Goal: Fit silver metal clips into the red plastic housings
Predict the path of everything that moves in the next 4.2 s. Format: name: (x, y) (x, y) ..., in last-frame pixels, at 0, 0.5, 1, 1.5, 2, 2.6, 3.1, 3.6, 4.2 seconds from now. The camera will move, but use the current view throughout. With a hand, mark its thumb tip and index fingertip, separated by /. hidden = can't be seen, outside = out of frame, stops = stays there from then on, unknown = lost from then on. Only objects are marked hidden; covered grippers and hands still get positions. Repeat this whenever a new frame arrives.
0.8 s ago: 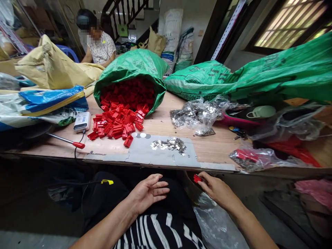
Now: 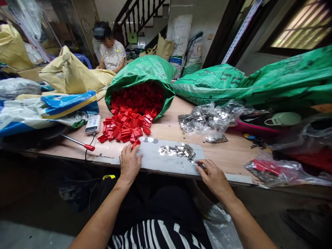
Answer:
red plastic housing: (135, 144) (143, 152) (158, 168) (162, 173) (162, 174) (162, 176) (165, 177) (166, 182) (166, 186)
small yellow-handled screwdriver: (200, 165) (194, 160) (195, 163) (178, 169) (173, 171) (172, 171) (178, 172) (178, 173) (177, 178)
silver metal clip: hidden hidden (190, 163) (171, 170) (168, 170) (166, 168) hidden hidden hidden
left hand: (140, 154)/(140, 146) (143, 155)/(143, 155) (160, 173)/(156, 163) (165, 177)/(164, 168) (162, 176)/(164, 170) (163, 177)/(166, 170) (164, 180)/(168, 172) (168, 185)/(170, 176) (171, 194)/(168, 182)
right hand: (197, 165)/(195, 163) (192, 161)/(190, 160) (190, 162)/(191, 162) (173, 170)/(174, 170) (172, 173)/(169, 172) (170, 172)/(166, 173) (170, 172)/(173, 172) (169, 176)/(173, 175) (172, 187)/(172, 180)

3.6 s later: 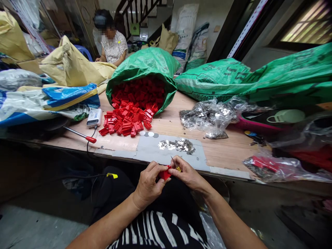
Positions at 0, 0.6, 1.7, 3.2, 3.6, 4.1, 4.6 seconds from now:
red plastic housing: (165, 174) (165, 178) (150, 160) (151, 158) stops
small yellow-handled screwdriver: (177, 167) (176, 171) hidden (164, 155) (162, 158) (159, 159) (157, 159)
left hand: (167, 177)/(170, 169) (169, 185)/(167, 174) (153, 163)/(151, 156) (154, 162)/(153, 148) (153, 159)/(156, 149) (153, 160)/(156, 149) (154, 160)/(156, 151)
right hand: (168, 169)/(172, 168) (171, 179)/(171, 172) (163, 140)/(162, 140) (163, 159)/(158, 155) (161, 159)/(157, 158) (161, 159)/(156, 160) (158, 160)/(155, 159)

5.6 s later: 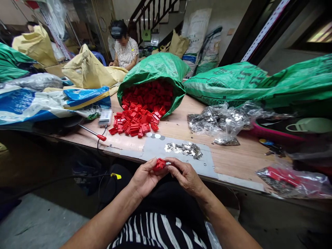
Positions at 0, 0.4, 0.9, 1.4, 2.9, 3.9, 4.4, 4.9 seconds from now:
red plastic housing: (160, 165) (160, 166) (175, 180) hidden hidden hidden hidden hidden
red plastic housing: hidden hidden hidden hidden (142, 137) (153, 177) (154, 177) (158, 171)
small yellow-handled screwdriver: (169, 164) (169, 165) (203, 183) (232, 198) hidden (183, 164) (184, 159) (185, 154)
left hand: (157, 159)/(159, 160) (157, 158)/(161, 160) (170, 175)/(172, 179) (162, 178)/(162, 178) (152, 180)/(152, 179) (156, 177)/(155, 171) (158, 181)/(152, 172) (162, 172)/(162, 166)
right hand: (169, 167)/(163, 161) (169, 163)/(163, 161) (180, 180)/(180, 181) (222, 194)/(224, 197) (143, 133)/(141, 132) (179, 164)/(175, 162) (186, 154)/(184, 153) (178, 154)/(177, 153)

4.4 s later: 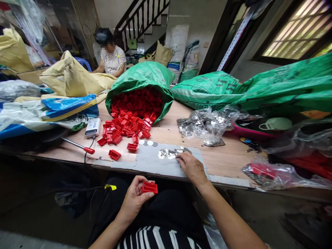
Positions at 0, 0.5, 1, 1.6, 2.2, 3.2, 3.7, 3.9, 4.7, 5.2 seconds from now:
red plastic housing: (149, 187) (152, 181) (157, 181) (154, 179) (152, 178) (153, 181) (156, 188) (156, 190) (155, 186) (151, 180)
small yellow-handled screwdriver: (177, 165) (178, 160) (169, 169) (168, 168) (163, 177) (169, 176) (168, 181) (168, 183) (175, 176) (173, 168)
silver metal clip: hidden (171, 163) (157, 170) (156, 172) hidden hidden hidden hidden hidden hidden
left hand: (154, 192)/(147, 183) (157, 182)/(157, 174) (157, 173)/(158, 174) (156, 173)/(157, 175) (156, 181)/(154, 170) (158, 184)/(156, 174) (160, 189)/(161, 181) (162, 193)/(161, 184) (161, 192)/(155, 179) (156, 183)/(150, 170)
right hand: (179, 159)/(177, 157) (171, 160)/(171, 159) (159, 170)/(160, 170) (158, 170)/(159, 172) (161, 177)/(160, 180) (159, 178)/(164, 179) (158, 184)/(164, 181) (161, 187)/(164, 183) (166, 177)/(165, 173) (170, 157)/(170, 158)

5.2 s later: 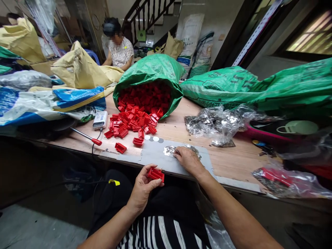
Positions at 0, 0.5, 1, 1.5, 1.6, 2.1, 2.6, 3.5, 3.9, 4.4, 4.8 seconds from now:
red plastic housing: (156, 175) (153, 166) (153, 166) (156, 167) (158, 168) (159, 168) (152, 160) (152, 161) (151, 163) (154, 169) (153, 170)
small yellow-handled screwdriver: (179, 166) (178, 158) hidden hidden hidden (171, 168) (163, 163) (159, 164) (165, 164) (165, 169) hidden
left hand: (161, 179)/(156, 166) (154, 166)/(152, 154) (154, 165)/(153, 154) (158, 169)/(157, 156) (160, 171)/(159, 157) (164, 176)/(162, 161) (157, 165)/(156, 155) (157, 165)/(157, 156) (158, 167)/(155, 158) (151, 161)/(155, 164) (151, 162)/(155, 165)
right hand: (176, 154)/(176, 156) (172, 159)/(172, 161) (159, 169)/(159, 172) (163, 172)/(165, 170) (163, 171)/(167, 171) (162, 172)/(166, 169) (165, 165)/(160, 161) (162, 166)/(158, 166) (166, 166)/(162, 164) (162, 172)/(155, 164) (162, 174)/(155, 165)

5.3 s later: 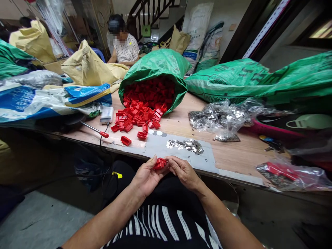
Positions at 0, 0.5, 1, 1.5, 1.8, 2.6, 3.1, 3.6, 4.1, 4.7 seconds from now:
red plastic housing: (160, 164) (187, 182) hidden hidden hidden hidden hidden hidden hidden hidden
red plastic housing: (142, 136) (142, 136) (142, 136) (142, 136) (142, 135) (159, 170) (162, 172) (162, 172) (163, 163) (164, 164)
small yellow-handled screwdriver: hidden hidden hidden hidden hidden hidden hidden hidden (200, 157) (174, 163)
left hand: (157, 155)/(161, 158) (175, 177)/(173, 177) (163, 173)/(161, 171) (158, 169)/(157, 169) (155, 169)/(154, 168) (160, 167)/(159, 164) (163, 170)/(162, 166) (163, 170)/(163, 165) (167, 168)/(161, 159) (167, 168)/(166, 157)
right hand: (168, 161)/(162, 162) (193, 183)/(193, 186) (225, 193)/(226, 199) (169, 160)/(165, 158) (145, 145)/(141, 140) (179, 169)/(174, 164) (202, 156)/(201, 157) (205, 158)/(203, 158) (195, 157)/(194, 157) (171, 164)/(170, 165)

